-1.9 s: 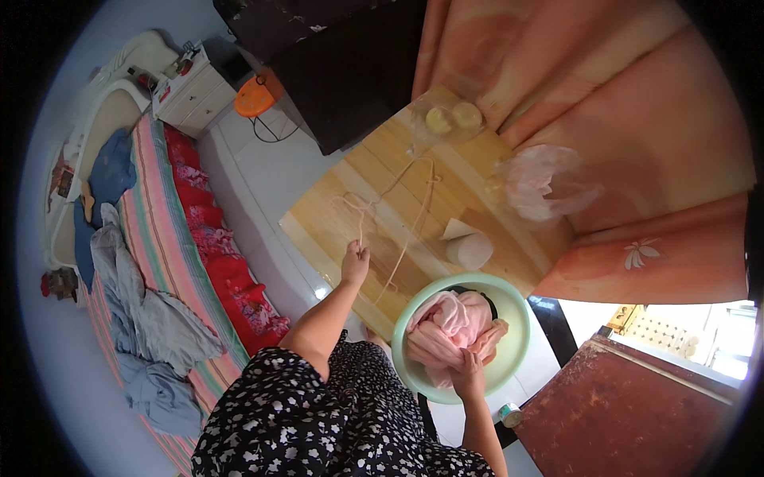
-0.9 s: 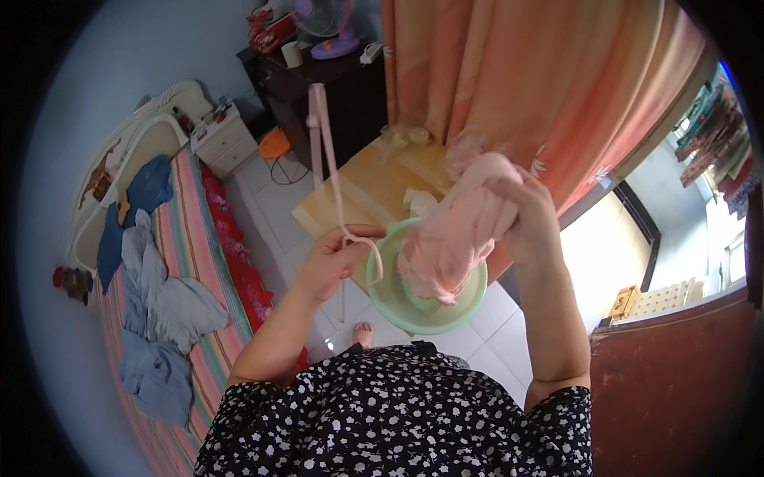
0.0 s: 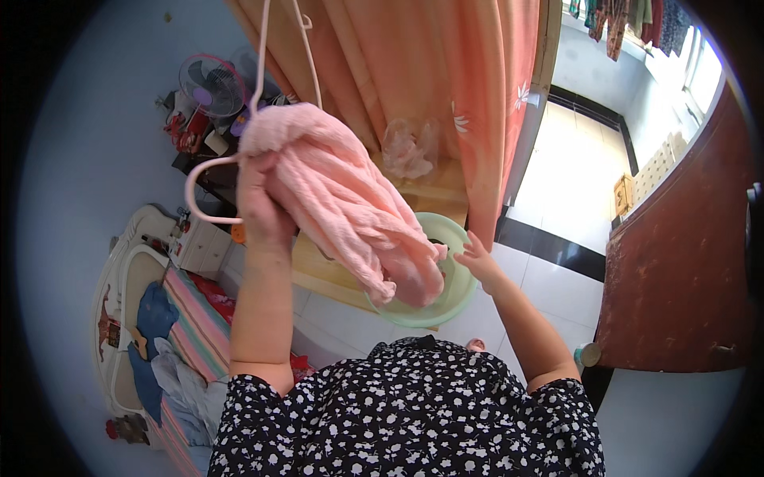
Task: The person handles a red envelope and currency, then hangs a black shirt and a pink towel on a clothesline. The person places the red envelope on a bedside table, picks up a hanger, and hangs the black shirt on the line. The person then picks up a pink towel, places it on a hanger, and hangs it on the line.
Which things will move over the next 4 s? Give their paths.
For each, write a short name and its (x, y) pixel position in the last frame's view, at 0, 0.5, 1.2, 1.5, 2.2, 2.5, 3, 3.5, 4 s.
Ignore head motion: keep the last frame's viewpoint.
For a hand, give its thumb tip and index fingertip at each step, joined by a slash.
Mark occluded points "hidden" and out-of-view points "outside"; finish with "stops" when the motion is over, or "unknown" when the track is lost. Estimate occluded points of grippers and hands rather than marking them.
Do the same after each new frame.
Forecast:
pale pink clothes hanger: (260, 95) (227, 105) (314, 204) (245, 121) (245, 151) (375, 217) (370, 211) (359, 163) (335, 240)
pink fleece garment: (346, 203) (328, 199) (361, 203) (334, 190) (345, 230) (413, 208) (407, 214) (409, 189) (414, 240)
left hand: (264, 149)/(274, 126) (256, 104)/(266, 94) (295, 144)/(299, 144) (262, 130)/(277, 115) (255, 190)/(280, 174) (383, 238)/(384, 226) (371, 221)/(367, 210) (349, 195)/(348, 189) (345, 252)/(340, 247)
right hand: (454, 253)/(466, 233) (420, 279)/(427, 240) (420, 273)/(420, 257) (443, 274)/(439, 284) (428, 216)/(423, 199) (426, 177)/(421, 169) (433, 150)/(424, 143) (454, 135)/(447, 121) (470, 214)/(457, 189)

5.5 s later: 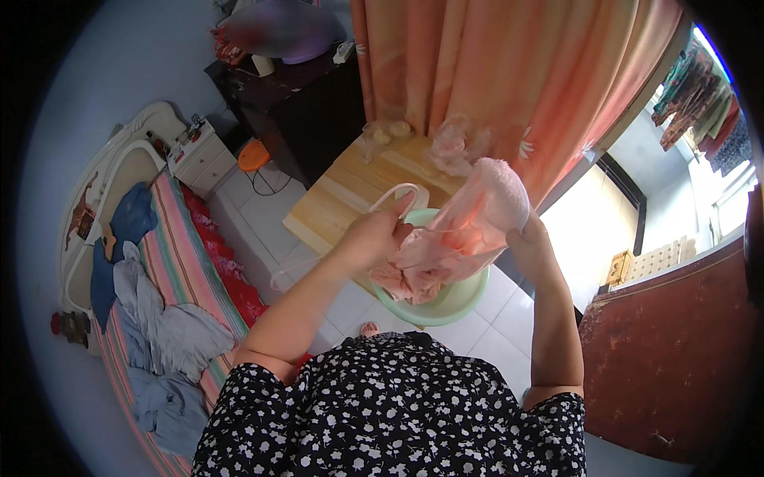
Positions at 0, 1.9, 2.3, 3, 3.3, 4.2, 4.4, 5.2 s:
pale pink clothes hanger: (380, 203) (318, 162) (342, 206) (369, 245) (418, 225) (501, 198) (519, 223) (518, 193)
pink fleece garment: (460, 238) (413, 231) (413, 249) (429, 242) (424, 245) (493, 268) (481, 262) (461, 243)
left hand: (407, 229)/(408, 196) (350, 183)/(352, 165) (385, 218)/(391, 208) (396, 191)/(399, 176) (385, 164)/(389, 148) (430, 232)/(435, 231) (407, 205)/(417, 205) (452, 180)/(459, 166)
right hand: (515, 237)/(495, 198) (476, 209)/(472, 194) (433, 232)/(434, 221) (459, 251)/(455, 241) (474, 241)/(470, 236) (560, 255)/(554, 257) (561, 273)/(559, 278) (526, 249)/(523, 246)

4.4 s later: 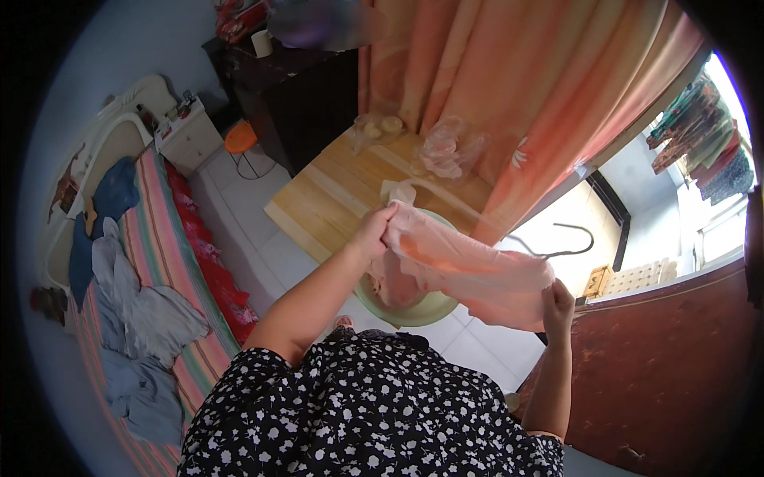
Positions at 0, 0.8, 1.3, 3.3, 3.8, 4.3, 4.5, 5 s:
pale pink clothes hanger: (507, 233) (510, 202) (539, 226) hidden (530, 26) (651, 326) (653, 320) (674, 249)
pink fleece garment: (466, 268) (450, 249) (454, 240) (321, 35) (505, 201) (621, 359) (625, 353) (660, 279)
left hand: (395, 203)/(405, 205) (451, 186)/(459, 172) (381, 178)/(374, 144) unknown
right hand: (546, 287)/(543, 291) (513, 259)/(510, 256) (556, 268)/(549, 262) (384, 223)/(381, 218) (573, 317)/(597, 311) (638, 372)/(661, 360) (646, 365)/(655, 359) (671, 294)/(685, 280)

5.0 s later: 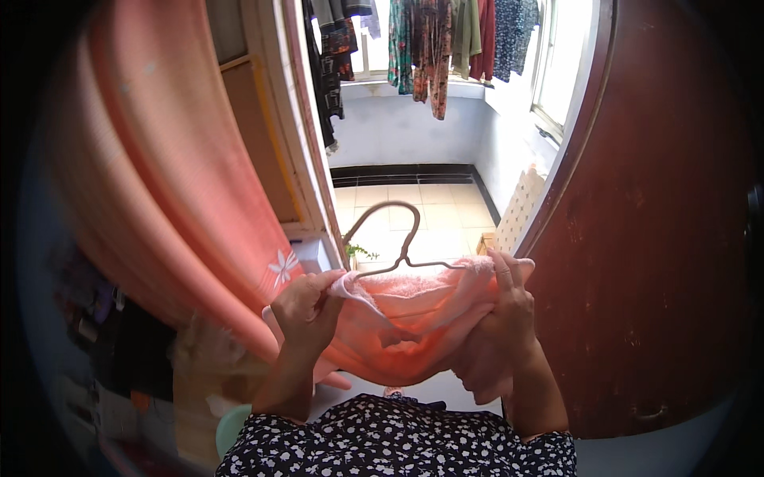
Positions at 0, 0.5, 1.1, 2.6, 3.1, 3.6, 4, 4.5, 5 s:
pale pink clothes hanger: (403, 260) (432, 177) (447, 120) (354, 56) (375, 66) (374, 20) (366, 22) (337, 30) (320, 18)
pink fleece garment: (412, 334) (429, 198) (443, 141) (363, 106) (383, 125) (367, 68) (379, 54) (357, 67) (334, 51)
blue denim jacket: hidden hidden hidden (329, 18) (329, 18) (329, 18) (329, 18) (329, 18) outside
left hand: (342, 284)/(336, 274) (382, 203)/(376, 176) (418, 145)/(418, 151) (366, 74)/(358, 77) (393, 81)/(385, 85) (381, 34)/(372, 35) (379, 28)/(370, 29) (369, 17)/(367, 11) outside
right hand: (487, 293)/(491, 253) (467, 169)/(469, 166) (460, 121)/(461, 118) (393, 132)/(383, 127) (399, 153)/(391, 155) (377, 96)/(372, 94) (363, 35)/(360, 30) (354, 33)/(352, 31) (337, 22)/(335, 19)

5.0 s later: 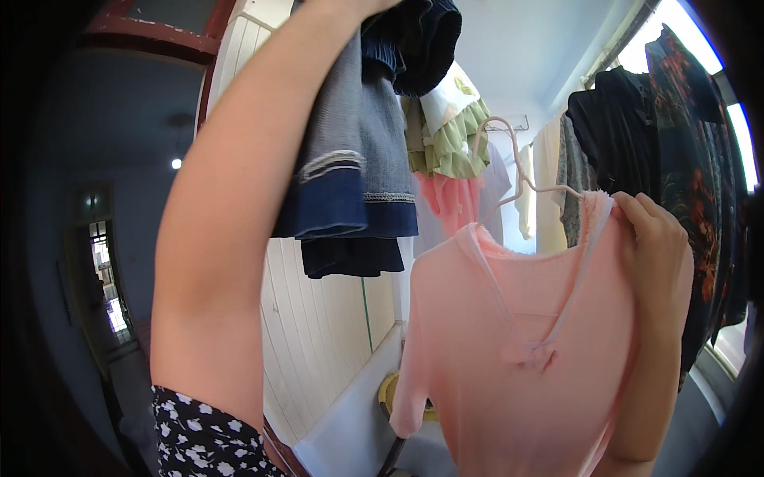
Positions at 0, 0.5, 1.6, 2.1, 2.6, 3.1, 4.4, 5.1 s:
pale pink clothes hanger: (525, 188) (520, 103) (449, 27) (520, 33) (504, 8) outside hidden hidden
pink fleece garment: (525, 346) (546, 264) (472, 178) (490, 171) (500, 122) (507, 119) (516, 304) (476, 361)
blue denim jacket: (364, 137) (315, 90) (337, 155) (398, 137) (485, 21) outside outside hidden
left hand: outside outside outside outside outside outside (468, 392)/(448, 378) (484, 417)/(463, 413)
right hand: (631, 215)/(625, 201) (602, 121)/(601, 121) (501, 35)/(505, 37) (561, 50)/(565, 53) (521, 3)/(515, 3) (513, 24)/(515, 13) (581, 377)/(581, 371) (489, 436)/(477, 427)

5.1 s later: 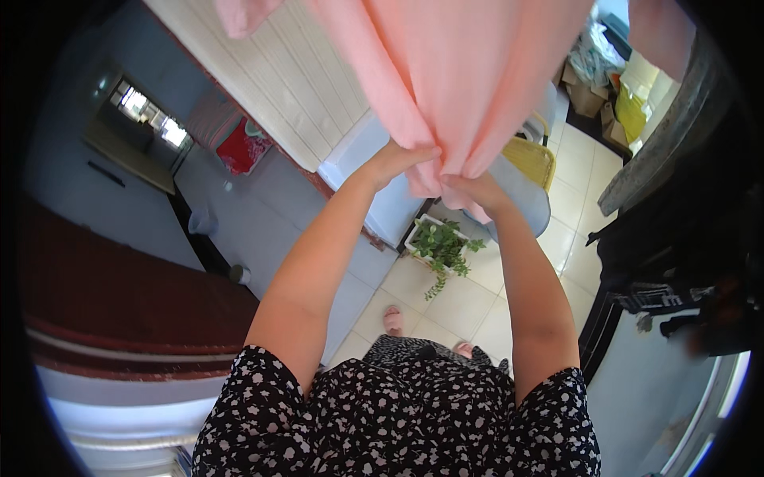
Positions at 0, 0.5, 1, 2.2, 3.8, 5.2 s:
pink fleece garment: (454, 83) (446, 63) (421, 41) (466, 85) (423, 57) (421, 73)
left hand: (436, 153)/(430, 140) (451, 161)/(450, 150) (442, 127)/(438, 117) (453, 126)/(453, 122) (431, 123)/(430, 122) (388, 156)/(386, 140)
right hand: (445, 178)/(448, 161) (412, 170)/(418, 160) (472, 163)/(442, 149) (474, 135)/(459, 128) (448, 131)/(436, 130) (427, 168)/(440, 156)

